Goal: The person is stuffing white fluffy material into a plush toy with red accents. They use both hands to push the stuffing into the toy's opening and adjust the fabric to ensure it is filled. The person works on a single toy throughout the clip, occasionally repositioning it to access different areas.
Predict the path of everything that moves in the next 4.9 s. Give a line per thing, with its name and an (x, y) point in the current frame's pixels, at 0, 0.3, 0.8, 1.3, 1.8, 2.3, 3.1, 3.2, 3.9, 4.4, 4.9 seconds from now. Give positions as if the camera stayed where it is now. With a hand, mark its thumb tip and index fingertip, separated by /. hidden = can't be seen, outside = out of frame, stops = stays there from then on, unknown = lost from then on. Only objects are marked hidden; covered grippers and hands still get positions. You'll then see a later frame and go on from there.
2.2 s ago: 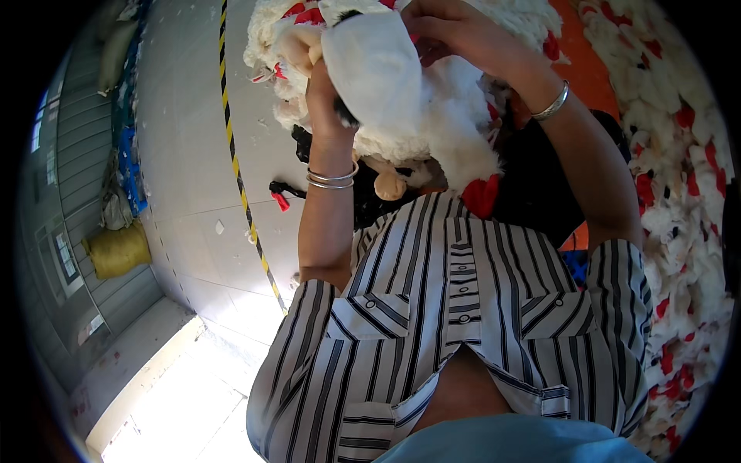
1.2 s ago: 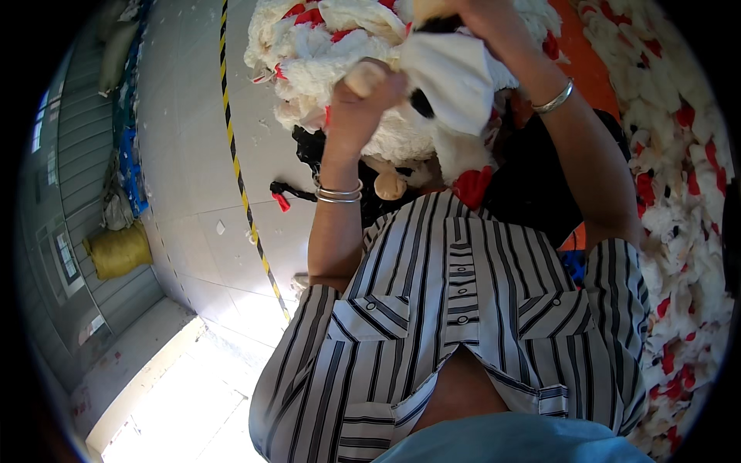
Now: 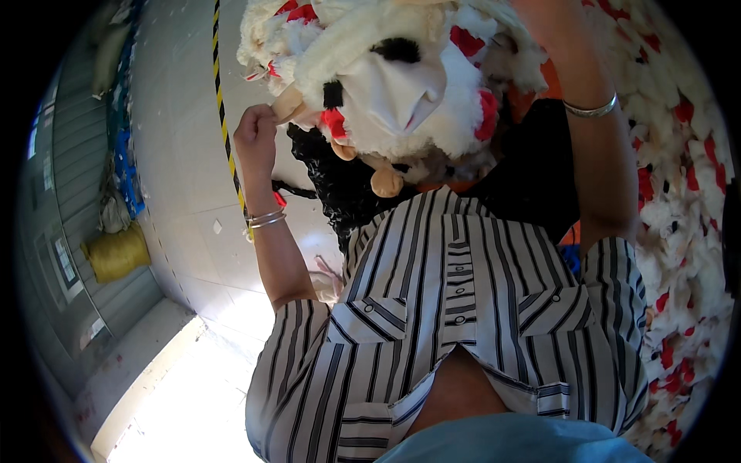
white plush lamb skin with red paws: (399, 81) (426, 91) (422, 101) (403, 109) (403, 100) (395, 102) (376, 108) (376, 108) (409, 59) (411, 68) (404, 74)
left hand: (267, 119)/(273, 115) (369, 76)/(337, 40) (367, 41)/(381, 56) (335, 69)/(357, 67) (313, 73)/(335, 59) (293, 78)/(319, 57) (279, 86)/(314, 63) (279, 84)/(315, 63) (313, 55)/(317, 54) (412, 49)/(405, 39) (428, 66)/(417, 53)
right hand: outside (418, 0)/(399, 12) (387, 57)/(387, 42) (379, 61)/(396, 47) outside/(428, 7) (386, 61)/(384, 60) (390, 115)/(374, 82) (389, 107)/(377, 84) outside outside outside

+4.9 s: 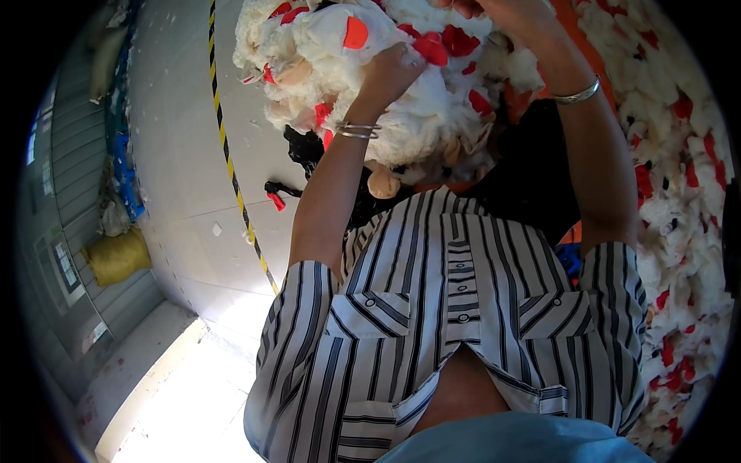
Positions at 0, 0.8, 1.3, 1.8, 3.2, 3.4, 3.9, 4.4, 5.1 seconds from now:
white plush lamb skin with red paws: (399, 75) (393, 81) (391, 70) (389, 63) (346, 59) (354, 70) (414, 149) hidden hidden
white plush lamb skin with red paws: hidden hidden hidden hidden hidden hidden hidden (391, 104) (381, 44)
left hand: (423, 67)/(412, 54) (348, 61)/(338, 70) (292, 119)/(290, 110) (173, 144)/(181, 113) (119, 127)/(130, 94) (263, 51)/(272, 51) (392, 85)/(392, 91) (405, 127)/(394, 100) (351, 42)/(337, 26)
right hand: outside (406, 25)/(413, 13) outside unknown

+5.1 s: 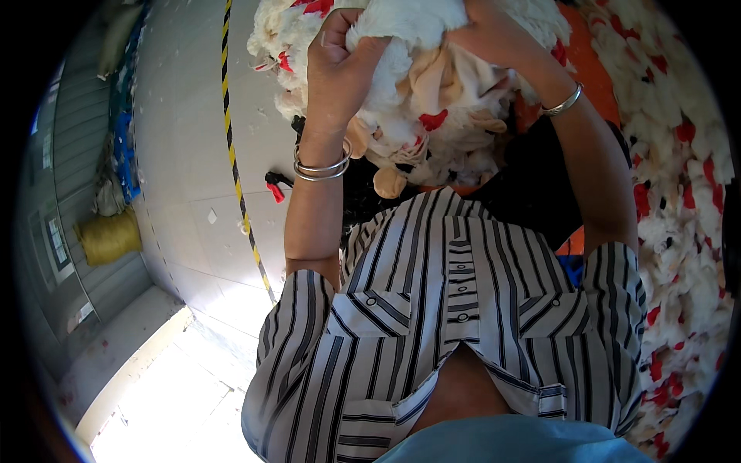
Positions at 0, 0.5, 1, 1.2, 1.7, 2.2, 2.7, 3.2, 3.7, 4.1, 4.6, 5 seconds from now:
white plush lamb skin with red paws: (408, 41) (441, 67) (432, 96) (443, 80) (434, 73) (412, 120) (462, 82) (481, 100) (484, 108) (447, 98) (381, 81) (457, 99)
left hand: (379, 34)/(367, 18) (440, 76)/(425, 49) (410, 72)/(404, 61) (385, 98)/(375, 88) (306, 70)/(321, 40) (238, 127)/(250, 115) (268, 124)/(274, 123) (464, 104)/(452, 89) (476, 144)/(476, 127) (401, 57)/(407, 59) (317, 47)/(334, 32) (431, 104)/(406, 83)
right hand: (432, 23)/outside (442, 18)/(438, 13) (437, 18)/(441, 13) outside outside outside outside outside/(468, 11) outside/(473, 17) (453, 17)/(464, 19) (431, 95)/(414, 29) outside

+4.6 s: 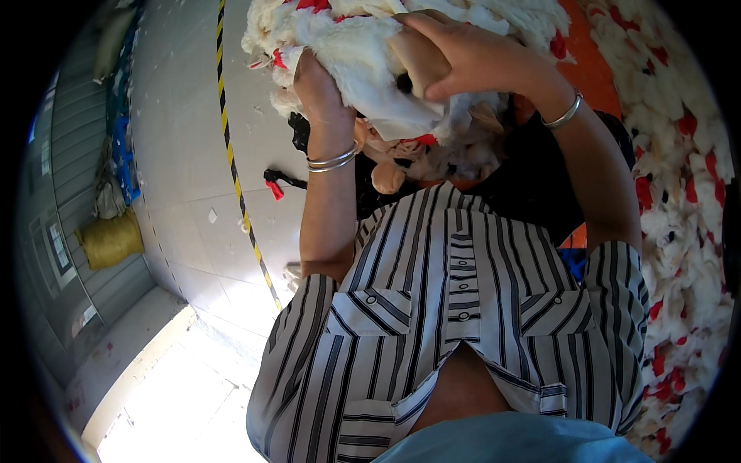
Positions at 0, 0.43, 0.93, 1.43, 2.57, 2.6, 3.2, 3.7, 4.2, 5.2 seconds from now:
white plush lamb skin with red paws: (376, 75) (455, 92) (425, 105) (424, 101) (380, 93) (383, 93) (419, 61) (411, 66) (401, 55) (412, 70)
left hand: (310, 44)/(327, 27) (428, 98)/(402, 77) (366, 46)/(378, 50) (370, 49)/(387, 53) (299, 52)/(326, 38) (305, 50)/(330, 38) (367, 63)/(359, 50) (358, 69)/(369, 64) (361, 81)/(372, 57) (320, 69)/(321, 61)
right hand: (428, 89)/(408, 22) outside (397, 60)/(391, 41) (396, 67)/(414, 54) (392, 78)/(387, 85) (394, 82)/(392, 90) outside (424, 68)/(406, 24) (444, 71)/(437, 45) outside

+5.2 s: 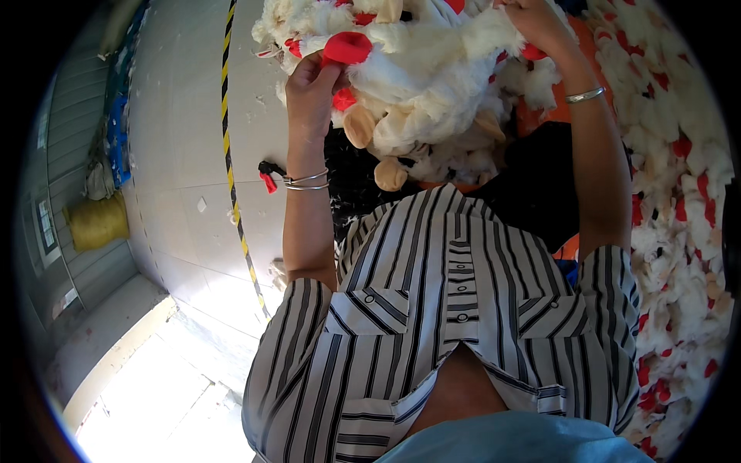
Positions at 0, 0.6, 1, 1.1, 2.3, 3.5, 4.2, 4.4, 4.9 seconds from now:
white plush lamb skin with red paws: (426, 72) (419, 96) (417, 91) (416, 89) (402, 56) hidden hidden hidden hidden
white plush lamb skin with red paws: hidden hidden hidden hidden hidden (395, 82) (412, 90) (427, 107) (453, 78)
left hand: (336, 61)/(337, 53) (388, 44)/(388, 34) (365, 54)/(356, 37) (364, 46)/(347, 24) (209, 73)/(205, 61) (385, 101)/(374, 100) (399, 66)/(394, 61) (378, 14)/(400, 9) (423, 45)/(421, 39)
right hand: (507, 5)/(504, 5) (405, 52)/(404, 43) (426, 48)/(430, 41) (424, 52)/(426, 44) outside unknown

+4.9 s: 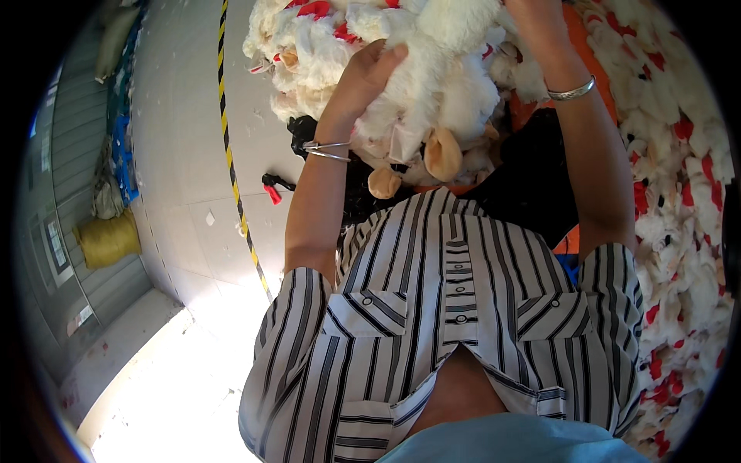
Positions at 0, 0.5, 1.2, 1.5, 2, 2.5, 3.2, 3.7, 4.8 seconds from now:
white plush lamb skin with red paws: (434, 81) (413, 50) (330, 78) (351, 87) (376, 103) (363, 71) (392, 63) (419, 76) (418, 68)
left hand: (401, 50)/(401, 43) (305, 72)/(309, 62) (120, 78)/(128, 63) (474, 22)/outside (320, 75)/(336, 61) (300, 46)/(308, 27) (250, 101)/(253, 86) (377, 66)/(380, 52) (339, 22)/(359, 42)
right hand: outside outside (499, 39)/(484, 27) (392, 66)/(380, 41) (402, 142)/(374, 127) (392, 25)/(366, 39) outside outside outside

